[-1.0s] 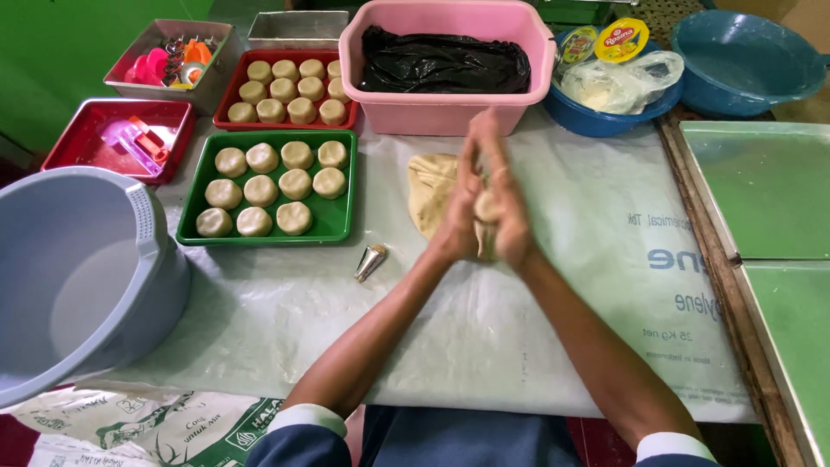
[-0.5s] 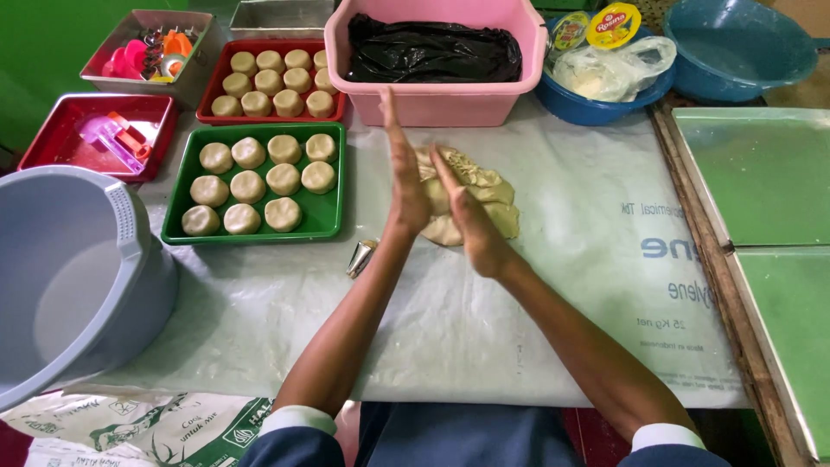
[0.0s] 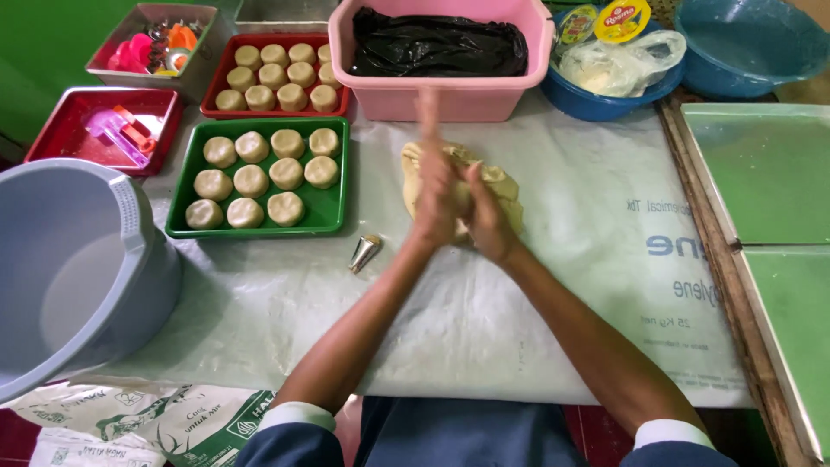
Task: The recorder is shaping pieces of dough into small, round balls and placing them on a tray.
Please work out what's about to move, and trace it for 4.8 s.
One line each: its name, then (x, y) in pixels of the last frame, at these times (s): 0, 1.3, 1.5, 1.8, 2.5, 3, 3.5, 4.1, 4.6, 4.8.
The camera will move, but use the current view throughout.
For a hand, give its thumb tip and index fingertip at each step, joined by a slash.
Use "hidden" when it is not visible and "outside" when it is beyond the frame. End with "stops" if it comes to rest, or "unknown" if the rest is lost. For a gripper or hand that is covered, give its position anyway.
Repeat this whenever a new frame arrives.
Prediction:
small round dough ball: (460, 198) (467, 192) (468, 191) (510, 197) (495, 182) (485, 171) (470, 169) (476, 168) (477, 174) (468, 180)
left hand: (460, 163)/(433, 93) (465, 157)/(424, 102) (472, 185)/(433, 111) (530, 229)/(488, 129) (523, 219)/(493, 123) (449, 135)/(448, 143) (477, 158)/(460, 144) (489, 175)/(464, 142) (486, 169)/(469, 131) (478, 157)/(465, 133)
right hand: (481, 153)/(444, 164) (485, 176)/(453, 177) (525, 158)/(472, 122) (542, 145)/(498, 121) (525, 154)/(497, 145) (464, 164)/(470, 172) (489, 164)/(468, 151) (466, 186)/(474, 150) (465, 192)/(464, 144) (451, 193)/(456, 161)

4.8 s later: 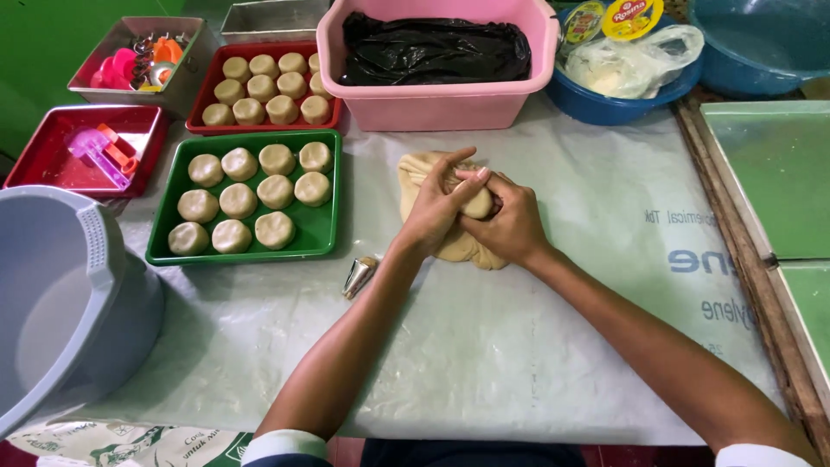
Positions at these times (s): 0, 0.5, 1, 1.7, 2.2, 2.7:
small round dough ball: (475, 198) (491, 188) (485, 195) (489, 203) stops
left hand: (485, 175)/(472, 148) (492, 185)/(469, 151) (491, 197)/(479, 151) (487, 195)/(480, 153) (489, 193)/(480, 149) (487, 207)/(488, 156)
right hand: (456, 212)/(461, 179) (460, 192)/(485, 166) (464, 207)/(465, 165) (461, 212)/(471, 191) (462, 213)/(462, 181) (465, 219)/(470, 175)

